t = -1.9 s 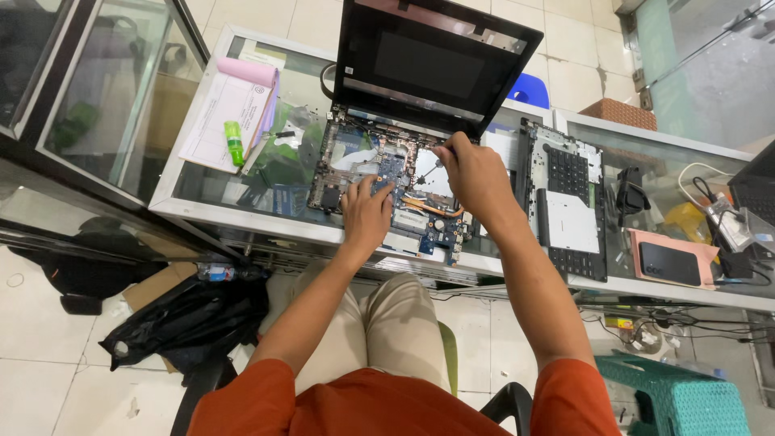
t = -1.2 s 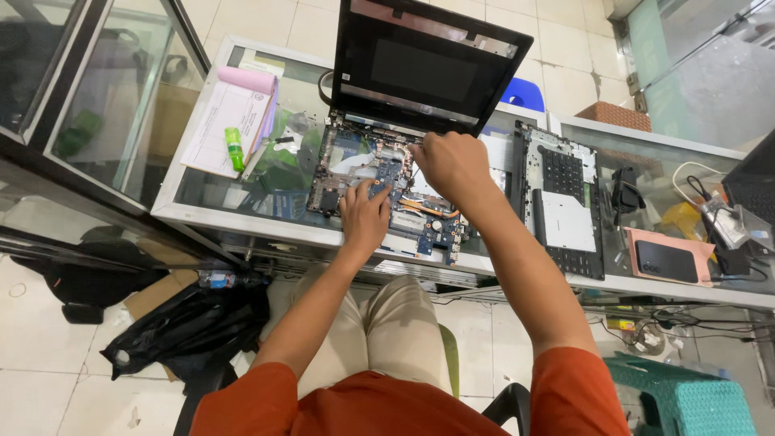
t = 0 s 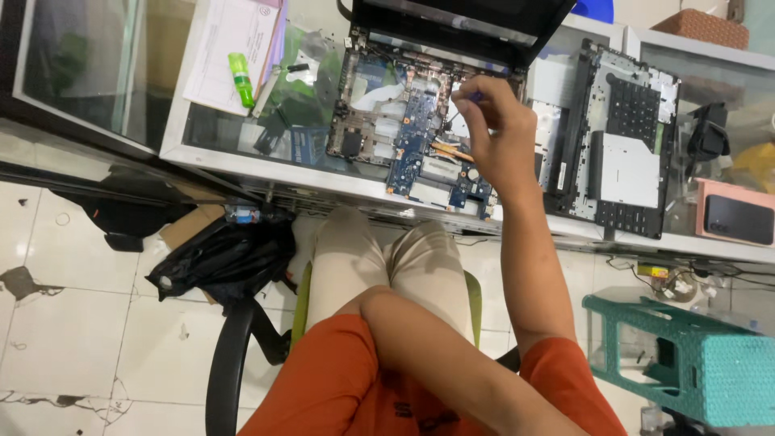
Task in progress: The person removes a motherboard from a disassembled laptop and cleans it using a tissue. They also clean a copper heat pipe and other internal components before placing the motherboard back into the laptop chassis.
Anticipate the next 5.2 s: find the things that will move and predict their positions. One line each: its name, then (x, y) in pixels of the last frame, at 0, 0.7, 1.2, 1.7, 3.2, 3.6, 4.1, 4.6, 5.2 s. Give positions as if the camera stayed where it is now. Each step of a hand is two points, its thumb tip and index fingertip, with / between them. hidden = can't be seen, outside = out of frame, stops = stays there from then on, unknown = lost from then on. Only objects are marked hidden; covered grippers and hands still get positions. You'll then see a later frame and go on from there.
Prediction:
blue-handled screwdriver: (464, 104) (480, 106) (479, 105) (480, 87) (612, 142) (562, 199) (581, 203) (536, 134) (504, 124)
right hand: (462, 105)/(460, 95) (472, 99)/(476, 84) (505, 112)/(487, 82) (466, 91)/(484, 72) (632, 146)/(649, 125) (611, 206)/(600, 199) (618, 211)/(616, 204) (546, 128)/(550, 117) (505, 118)/(511, 106)

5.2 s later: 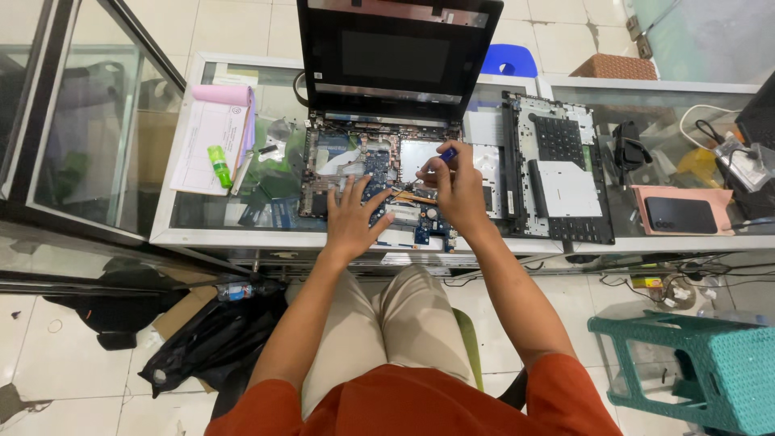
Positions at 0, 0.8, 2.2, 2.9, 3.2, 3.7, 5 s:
blue-handled screwdriver: (434, 166) (391, 167) (406, 151) (419, 156) (423, 166) (500, 164) (468, 157)
left hand: (393, 214)/(390, 191) (396, 210)/(388, 187) (411, 175)/(402, 171) (392, 203)/(389, 199) (393, 201)/(386, 199) (392, 197)/(383, 197) (420, 157)/(415, 155)
right hand: (433, 161)/(437, 151) (387, 172)/(399, 164) (405, 156)/(404, 140) (421, 150)/(408, 142) (423, 158)/(420, 144) (493, 170)/(500, 161) (464, 166)/(469, 154)

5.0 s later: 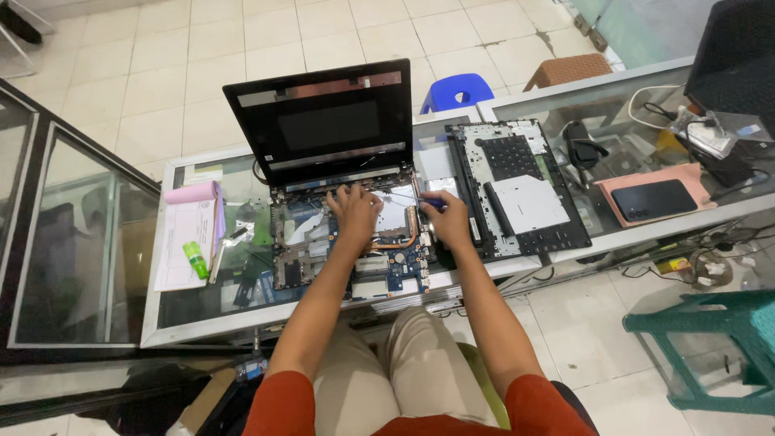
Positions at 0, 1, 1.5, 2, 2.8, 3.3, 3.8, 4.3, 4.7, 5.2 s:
blue laptop motherboard: (375, 257) (375, 257) (375, 257) (375, 257) (375, 257) (375, 257) (375, 257) (375, 257) (365, 255) (347, 257)
copper heat pipe with black fins: (404, 243) (384, 246) (385, 243) (405, 234) (400, 342) (398, 357) (409, 334) (427, 294) (421, 290) (445, 258)
left hand: (379, 207)/(374, 206) (353, 273)/(338, 252) (352, 273)/(337, 252) (351, 273)/(337, 252) (354, 272)/(339, 251) (354, 272)/(339, 251) (349, 263)/(318, 244) (343, 263)/(326, 261) (331, 264)/(316, 254) (305, 276)/(291, 263)
right hand: (418, 207)/(419, 195) (388, 251)/(384, 244) (389, 244)/(391, 243) (404, 231)/(402, 231) (407, 339)/(399, 339) (409, 353)/(400, 355) (424, 326)/(414, 326) (439, 286)/(433, 290) (432, 286)/(427, 290) (462, 262)/(456, 264)

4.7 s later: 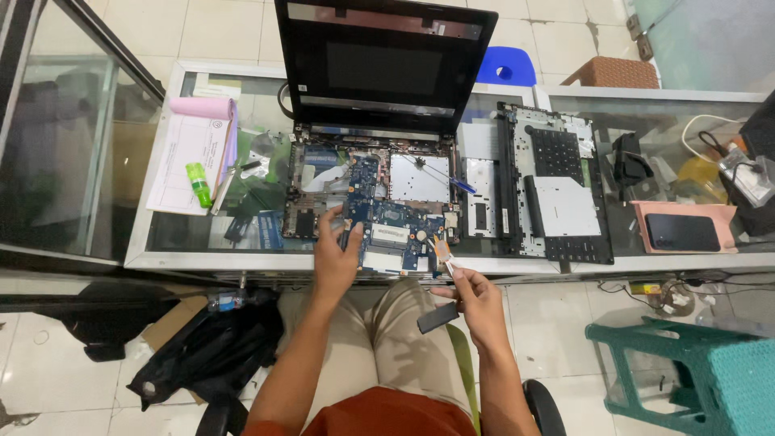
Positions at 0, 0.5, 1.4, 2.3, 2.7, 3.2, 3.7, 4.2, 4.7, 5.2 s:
blue laptop motherboard: (387, 220) (370, 218) (332, 207) (329, 207) (353, 226) (374, 243) (380, 251) (387, 261) (388, 263) (380, 243)
copper heat pipe with black fins: (451, 274) (485, 246) (454, 226) (433, 223) (431, 225) (424, 213) stops
left hand: (357, 224)/(340, 208) (327, 231)/(312, 213) (293, 225)/(276, 212) (297, 235)/(272, 222) (314, 254)/(290, 237) (331, 266)/(309, 243) (346, 285)/(322, 267) (351, 295)/(327, 277) (342, 285)/(324, 261) (349, 262)/(334, 239)
right hand: (457, 271)/(448, 272) (493, 253)/(484, 252) (454, 243)/(457, 234) (439, 244)/(450, 243) (442, 243)/(447, 241) (462, 243)/(468, 234) (422, 252)/(437, 236) (431, 259)/(445, 252) (432, 266)/(447, 260) (428, 257)/(436, 246)

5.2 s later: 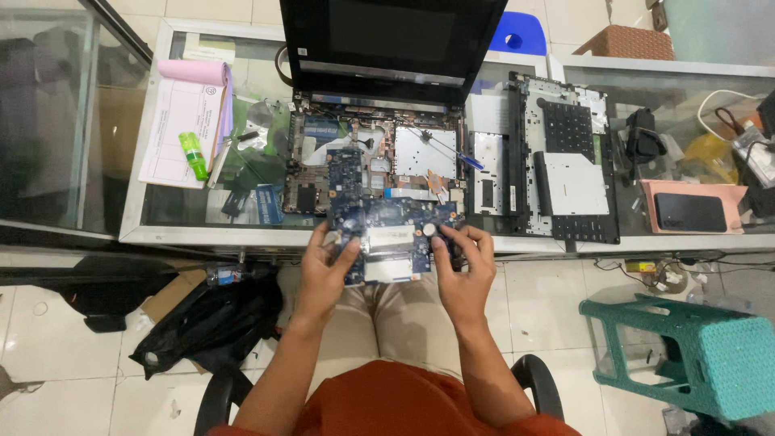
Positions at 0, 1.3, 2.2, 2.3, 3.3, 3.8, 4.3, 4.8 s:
blue laptop motherboard: (387, 223) (320, 176) (333, 183) stops
left hand: (356, 242)/(339, 218) (283, 199)/(275, 188) (297, 199)/(286, 183) (297, 199)/(287, 183) (298, 201)/(286, 186) (297, 201)/(289, 187) (303, 202)/(292, 185) (303, 203)/(289, 184)
right hand: (438, 238)/(447, 226) (429, 231)/(436, 213) (428, 231)/(440, 208) (427, 231)/(438, 210) (426, 233)/(429, 217) (425, 231)/(429, 216) (423, 231)/(433, 211) (427, 231)/(438, 208)

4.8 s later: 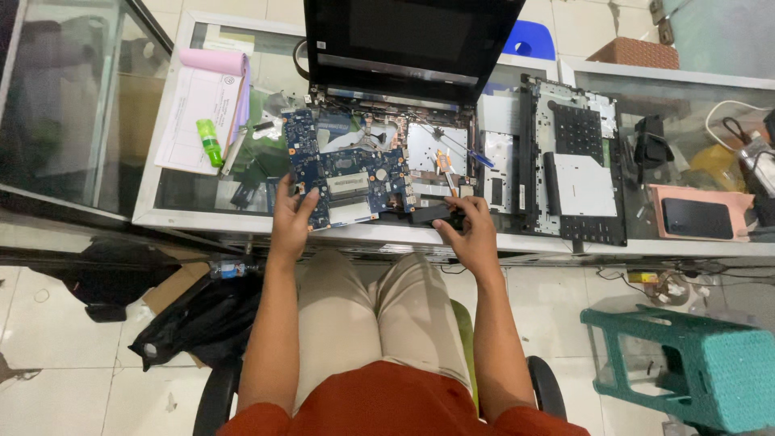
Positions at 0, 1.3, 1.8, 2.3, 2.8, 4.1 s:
blue laptop motherboard: (344, 171) (342, 175) (342, 172) (343, 169) (342, 170) (373, 195)
left hand: (314, 190)/(301, 171) (319, 194)/(294, 169) (318, 192)/(292, 167) (314, 193)/(290, 171) (311, 194)/(289, 174) (339, 212)/(326, 189)
right hand: (435, 224)/(447, 201) (438, 224)/(446, 211) (438, 224)/(446, 211) (440, 228)/(457, 201) (443, 245)/(460, 221) (469, 212)/(473, 202)

